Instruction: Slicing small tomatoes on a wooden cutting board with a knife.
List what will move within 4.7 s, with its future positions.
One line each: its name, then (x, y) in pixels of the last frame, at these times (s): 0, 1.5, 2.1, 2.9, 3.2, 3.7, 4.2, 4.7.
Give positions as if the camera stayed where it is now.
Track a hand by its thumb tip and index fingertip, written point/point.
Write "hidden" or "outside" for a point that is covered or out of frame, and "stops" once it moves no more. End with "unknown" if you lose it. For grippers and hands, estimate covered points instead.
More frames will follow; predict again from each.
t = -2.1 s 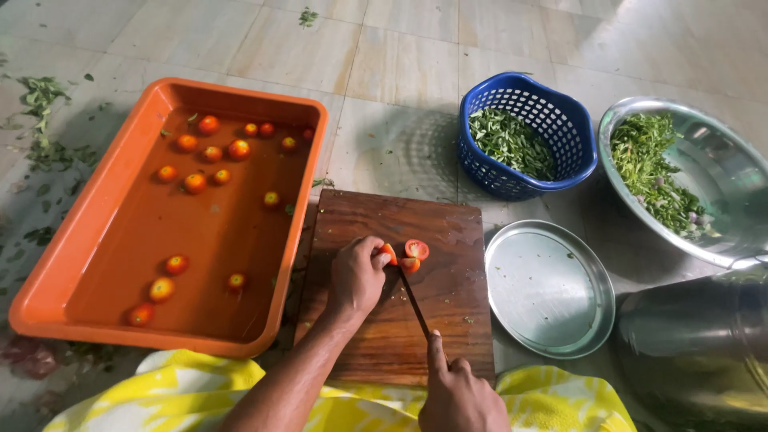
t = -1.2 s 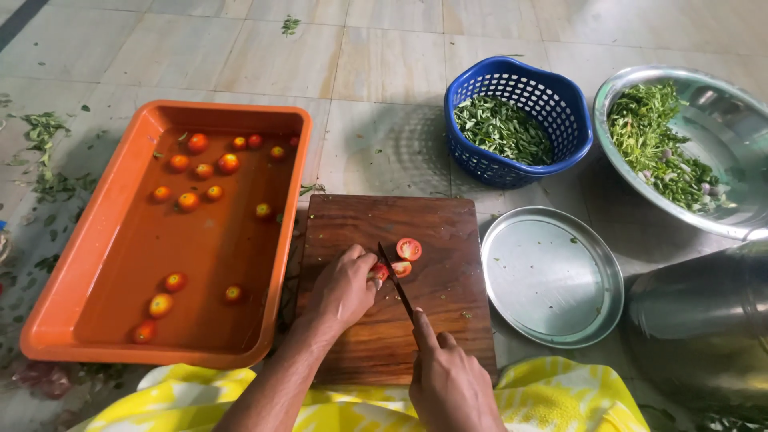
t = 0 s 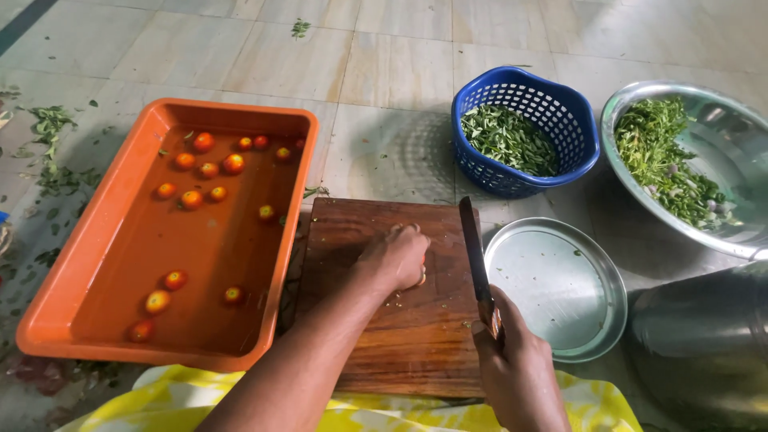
knife with wooden handle: (481, 286) (381, 287) (378, 293) (410, 333) (461, 266) (438, 290) stops
cut red tomato pieces: (424, 260) (350, 274) (353, 273) (354, 271) (358, 275) (371, 277) (376, 283) (389, 285)
left hand: (415, 265)/(423, 249) (343, 275)/(340, 259) (343, 279)/(347, 275) (350, 276)/(343, 269) (351, 291)/(346, 270) (371, 293)/(369, 272) (383, 307)/(375, 272) (409, 315)/(389, 241)
right hand: (478, 321)/(491, 287) (363, 323)/(371, 289) (358, 330)/(367, 291) (416, 394)/(412, 342) (441, 295)/(452, 271) (392, 283)/(391, 271) (392, 288)/(387, 277) (429, 258)/(390, 278)

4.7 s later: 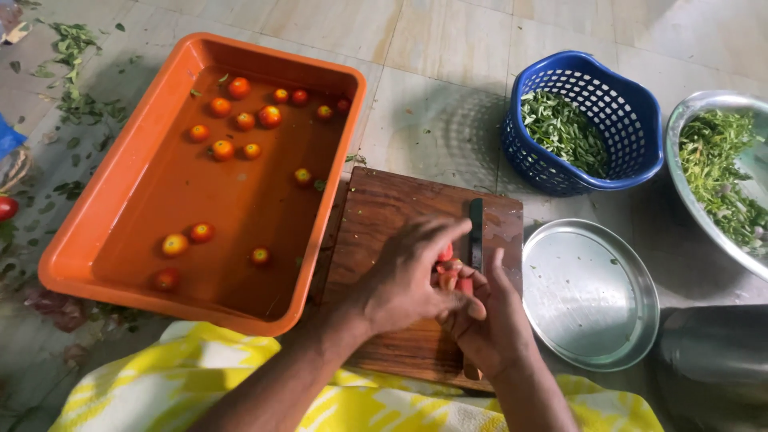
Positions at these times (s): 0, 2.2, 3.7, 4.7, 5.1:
knife with wooden handle: (475, 270) (475, 270) (413, 262) (431, 292) (428, 281)
small red-orange tomato: (200, 233) (176, 220) (389, 244) (406, 250) (407, 248)
left hand: (477, 310)/(465, 228) (187, 226)/(186, 210) (387, 248)/(391, 236) (404, 257)/(402, 231) (402, 257)/(403, 236)
right hand: (497, 251)/(450, 265) (498, 322)/(507, 309) (408, 312)/(419, 266) (428, 327)/(443, 284) (425, 329)/(441, 284)

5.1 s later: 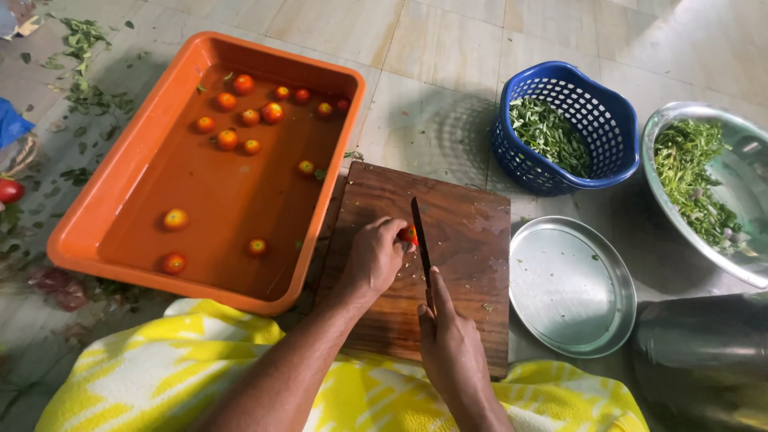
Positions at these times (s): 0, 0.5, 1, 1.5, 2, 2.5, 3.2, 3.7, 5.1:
knife with wooden handle: (427, 269) (425, 267) (431, 298) (455, 277) (442, 275) stops
small red-orange tomato: (409, 235) (408, 237) (414, 237) (419, 238) (413, 279) (407, 273) (401, 272) (409, 284) (420, 292)
left hand: (404, 245)/(405, 224) (398, 241)/(409, 229) (409, 242)/(409, 228) (418, 243)/(417, 222) (416, 275)/(424, 255) (409, 269)/(415, 253) (403, 267)/(411, 252) (423, 297)/(424, 268) (410, 280)/(424, 271)
right hand: (425, 309)/(441, 269) (421, 314)/(434, 267) (434, 351)/(444, 295) (459, 301)/(478, 264) (432, 282)/(413, 270) (426, 282)/(425, 274) (440, 280)/(436, 276) (434, 282)/(425, 281) (436, 277)/(422, 292)

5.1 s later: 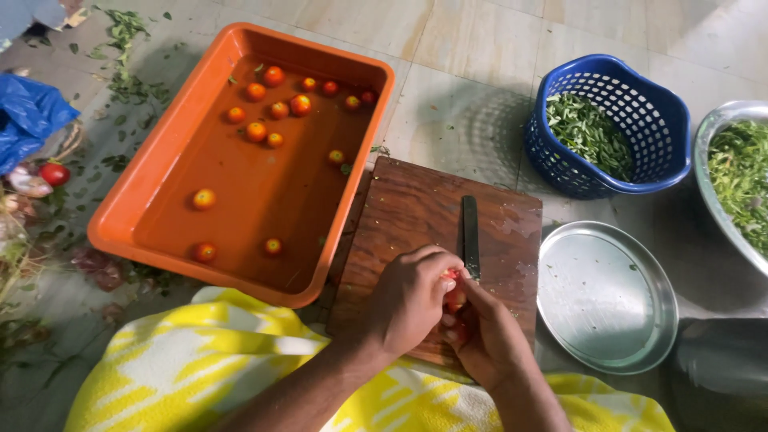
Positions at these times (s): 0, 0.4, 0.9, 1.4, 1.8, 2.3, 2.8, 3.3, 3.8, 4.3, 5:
knife with wooden handle: (473, 271) (473, 271) (473, 271) (473, 271) (473, 271) (466, 271) (472, 257) (459, 254) (451, 259) (450, 279) (468, 268)
small yellow-orange tomato: (204, 199) (204, 199) (204, 199) (231, 181) (253, 166) (242, 161) (354, 176) (433, 217) (428, 216) (428, 215) (436, 219)
left hand: (445, 276)/(460, 268) (453, 277)/(462, 263) (282, 138)/(276, 132) (217, 195)/(216, 190) (267, 178)/(250, 156) (263, 174)/(251, 153) (367, 193)/(357, 168) (426, 222)/(433, 203) (422, 219)/(427, 203) (423, 219)/(423, 204) (433, 229)/(435, 207)

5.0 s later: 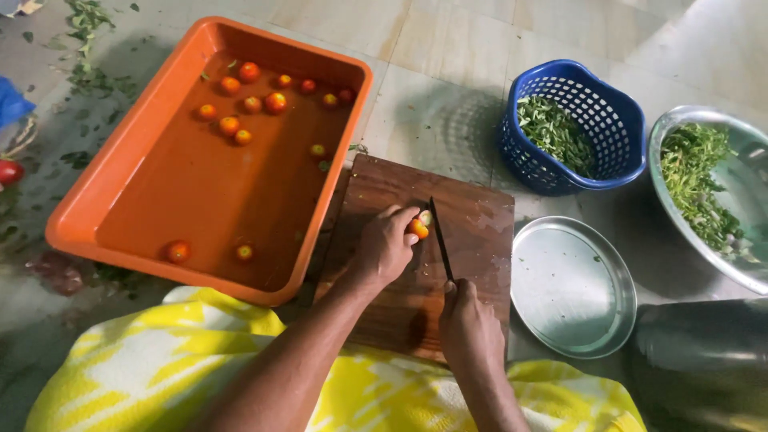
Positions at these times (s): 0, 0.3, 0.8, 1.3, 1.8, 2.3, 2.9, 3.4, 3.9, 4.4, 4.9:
knife with wooden handle: (449, 271) (453, 258) (421, 267) (414, 260) (458, 294) (479, 254) (429, 276) (423, 269) (419, 271) (417, 265) (490, 266)
small yellow-orange tomato: (419, 224) (423, 223) (408, 227) (409, 226) (411, 232) (433, 223) (387, 233) (402, 233) (401, 232) (399, 230) (414, 238)
left hand: (415, 235)/(417, 212) (419, 238)/(415, 223) (393, 230)/(397, 220) (399, 232)/(400, 228) (400, 228)/(397, 225) (433, 226)/(436, 208) (392, 243)/(384, 223) (401, 240)/(397, 227) (394, 235)/(395, 228) (397, 233)/(397, 231) (401, 238)/(401, 220)
right hand: (453, 284)/(459, 291) (458, 275)/(463, 278) (427, 286)/(432, 289) (421, 280)/(425, 291) (471, 316)/(473, 320) (491, 267)/(478, 279) (442, 293)/(441, 298) (431, 288)/(433, 291) (428, 291)/(429, 293) (428, 283)/(430, 298) (496, 289)/(491, 313)

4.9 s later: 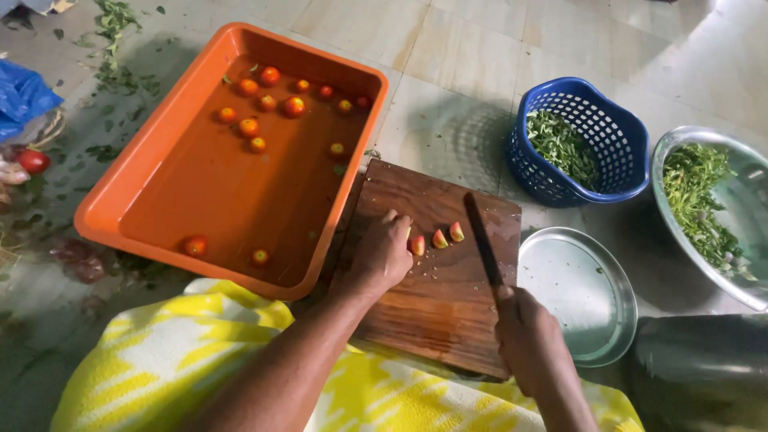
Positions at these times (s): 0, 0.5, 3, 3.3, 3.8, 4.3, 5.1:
knife with wooden handle: (492, 271) (477, 284) (476, 274) (476, 274) (480, 268) (443, 261) (427, 245)
red tomato with yellow top: (294, 107) (294, 107) (293, 91) (317, 123) (426, 257) (424, 234) (420, 232)
left hand: (406, 242)/(406, 225) (417, 251)/(413, 238) (284, 101)/(287, 88) (316, 138)/(321, 113) (429, 272)/(428, 241) (420, 241)/(423, 219) (410, 240)/(417, 222)
right hand: (498, 292)/(493, 316) (468, 288)/(490, 290) (514, 286)/(515, 287) (473, 283)/(476, 281) (469, 279)/(500, 254) (453, 256)/(442, 262) (436, 252)/(436, 259)

